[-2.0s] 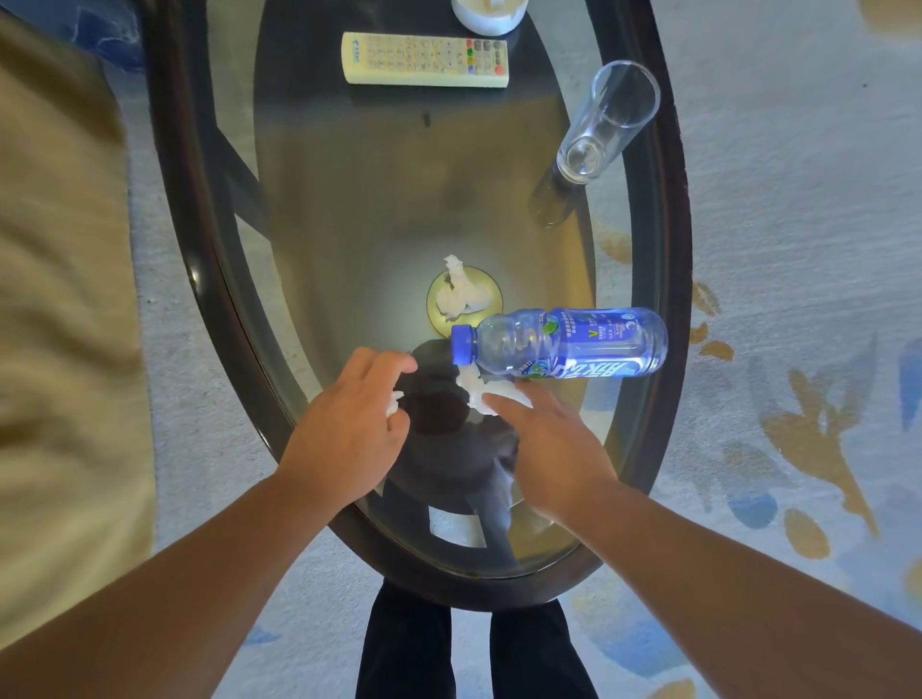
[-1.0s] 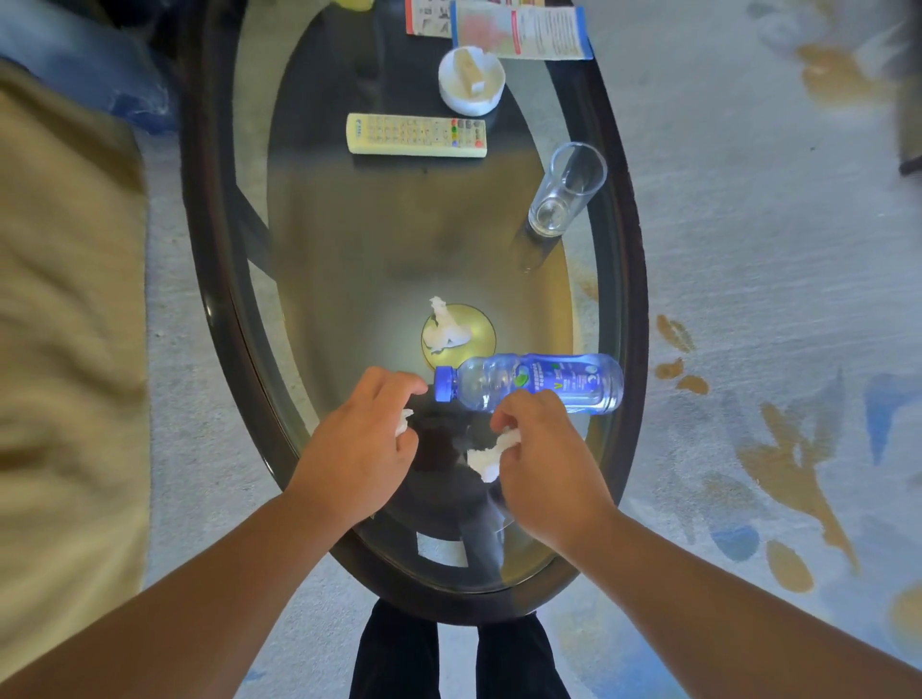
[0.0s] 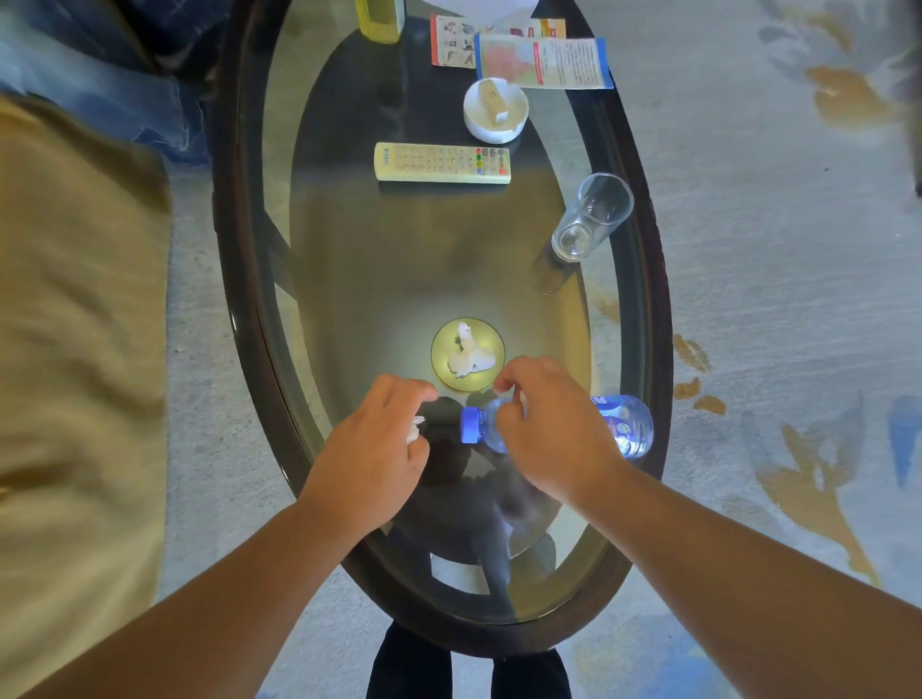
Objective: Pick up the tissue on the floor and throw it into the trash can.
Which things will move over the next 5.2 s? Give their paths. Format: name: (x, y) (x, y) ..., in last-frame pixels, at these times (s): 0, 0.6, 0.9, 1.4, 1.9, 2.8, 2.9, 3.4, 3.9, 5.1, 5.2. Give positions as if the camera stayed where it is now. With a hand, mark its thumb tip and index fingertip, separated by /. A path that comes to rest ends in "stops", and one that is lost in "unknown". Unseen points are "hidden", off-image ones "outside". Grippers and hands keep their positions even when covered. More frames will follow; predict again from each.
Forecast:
crumpled white tissue: (415, 428) (410, 388) (404, 389) (435, 385) (680, 414) hidden hidden hidden hidden hidden hidden
crumpled white tissue: (468, 355) (463, 350) (459, 352) (511, 373) (818, 434) hidden hidden hidden hidden hidden hidden
left hand: (425, 440)/(432, 402) (412, 393)/(424, 361) (407, 397)/(417, 364) (439, 401)/(455, 356) (676, 407)/(697, 393) unknown
right hand: (504, 396)/(494, 384) (464, 364)/(462, 328) (477, 361)/(465, 338) (520, 366)/(510, 378) (871, 366)/(787, 366) unknown

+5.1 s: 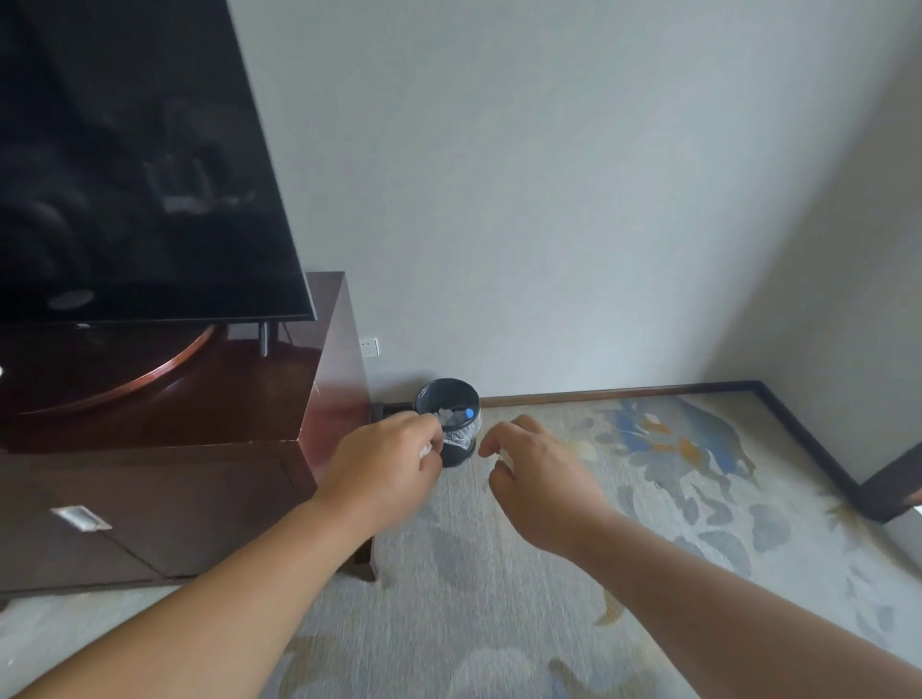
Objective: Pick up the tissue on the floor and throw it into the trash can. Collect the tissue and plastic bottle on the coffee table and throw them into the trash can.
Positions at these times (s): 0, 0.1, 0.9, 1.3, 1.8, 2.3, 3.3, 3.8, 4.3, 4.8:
crumpled white tissue: (426, 450) (435, 413) (442, 307) (443, 284) (438, 317) (437, 317) hidden hidden hidden hidden
crumpled white tissue: hidden hidden hidden (467, 285) (455, 315) hidden hidden hidden hidden hidden
left hand: (426, 442)/(436, 443) (436, 403)/(445, 406) (434, 278)/(433, 276) (434, 290)/(440, 282) (431, 319)/(437, 314) (434, 322)/(434, 314) (436, 224)/(433, 212) (445, 214)/(439, 196) (433, 254)/(411, 231) (235, 556)/(135, 517)
right hand: (499, 455)/(480, 445) (500, 412)/(481, 406) (465, 276)/(455, 282) (479, 287)/(463, 281) (459, 314)/(452, 310) (455, 318)/(453, 312) (460, 216)/(453, 207) (465, 203)/(454, 189) (458, 234)/(432, 217) (282, 495)/(195, 472)

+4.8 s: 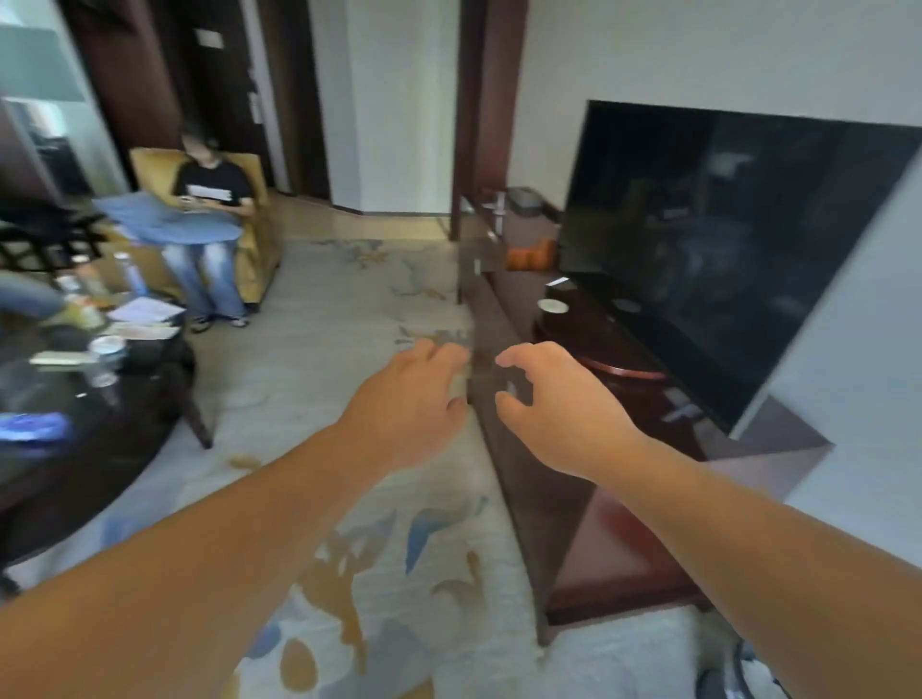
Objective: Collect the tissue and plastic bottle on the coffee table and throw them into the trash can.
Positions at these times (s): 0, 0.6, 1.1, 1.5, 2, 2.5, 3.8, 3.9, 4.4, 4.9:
blue-label plastic bottle: (29, 428) (29, 428) (29, 428) (29, 428) (29, 428) (29, 428) (29, 426) (29, 428) (3, 368) outside
left hand: (463, 388)/(469, 343) outside outside outside outside outside (41, 409)/outside (42, 412)/outside (17, 361)/outside outside
right hand: (493, 388)/(493, 349) outside (21, 305)/(14, 290) (28, 293)/(22, 282) outside (5, 287)/outside (32, 357)/(30, 360) (32, 360)/(28, 362) (10, 327)/(5, 328) outside

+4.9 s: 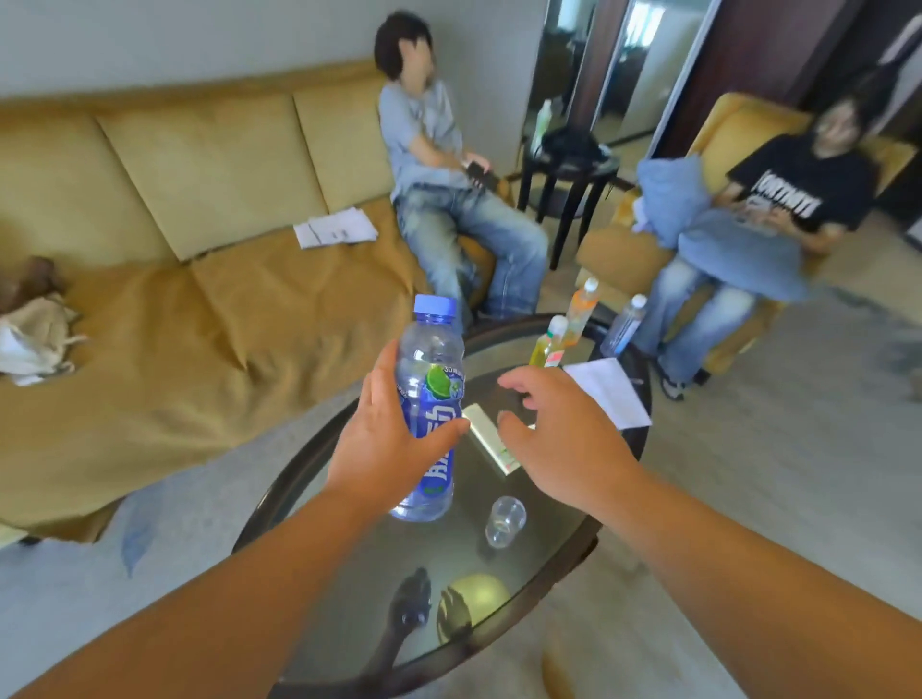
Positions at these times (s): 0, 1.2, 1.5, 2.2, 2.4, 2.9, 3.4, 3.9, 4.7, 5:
blue-label plastic bottle: (428, 411) outside hidden hidden hidden hidden hidden hidden hidden hidden

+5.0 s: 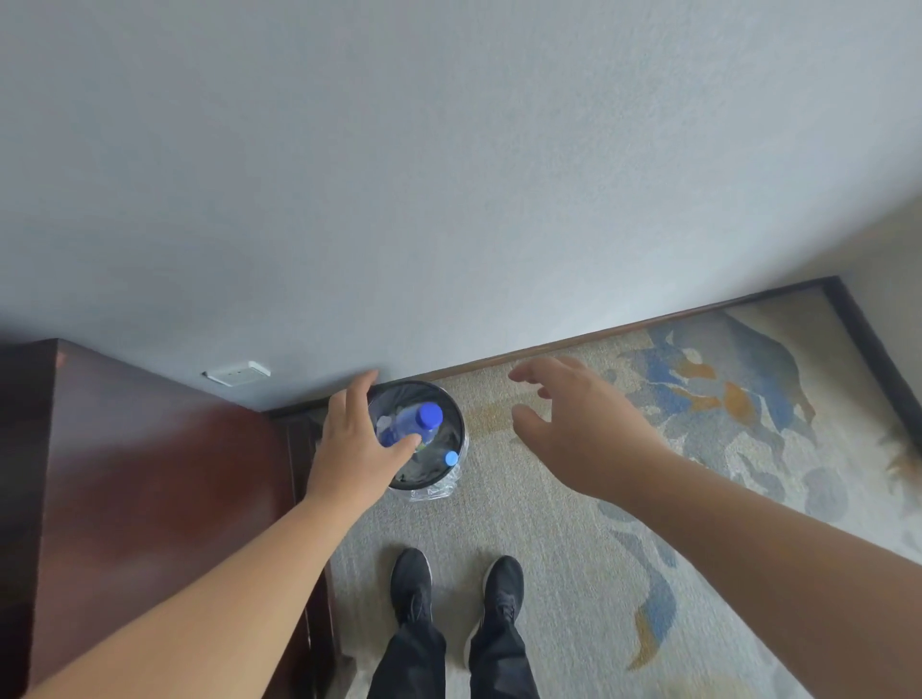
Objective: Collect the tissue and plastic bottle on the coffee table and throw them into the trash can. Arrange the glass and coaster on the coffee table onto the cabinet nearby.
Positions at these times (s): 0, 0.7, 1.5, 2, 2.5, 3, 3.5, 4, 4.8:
left hand: (416, 434)/(375, 372) (346, 270)/(300, 161) unknown
right hand: (513, 399)/(507, 367) (523, 267)/(503, 168) unknown

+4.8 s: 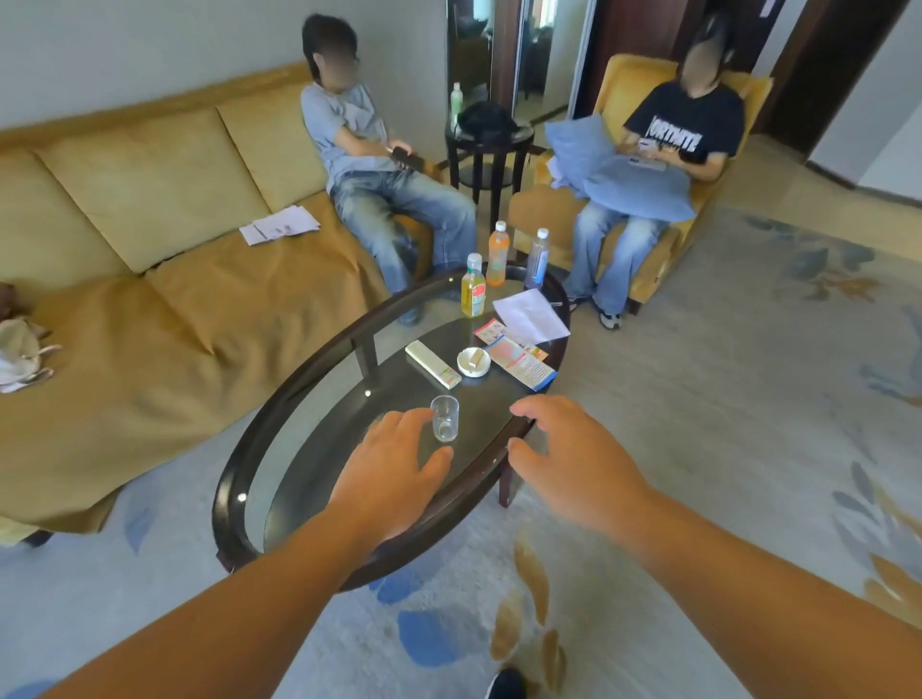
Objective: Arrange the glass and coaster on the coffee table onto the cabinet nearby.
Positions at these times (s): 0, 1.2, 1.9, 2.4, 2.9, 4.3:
clear drinking glass: (445, 418) (445, 418) (444, 412) (484, 341) (623, 257) hidden
left hand: (450, 439)/(434, 402) (444, 428)/(430, 402) (457, 424)/(447, 401) (495, 356)/(489, 329) (636, 278)/(636, 239) unknown
right hand: (510, 433)/(507, 398) (484, 400)/(486, 391) (488, 406)/(492, 395) (525, 339)/(532, 324) (671, 289)/(693, 266) unknown

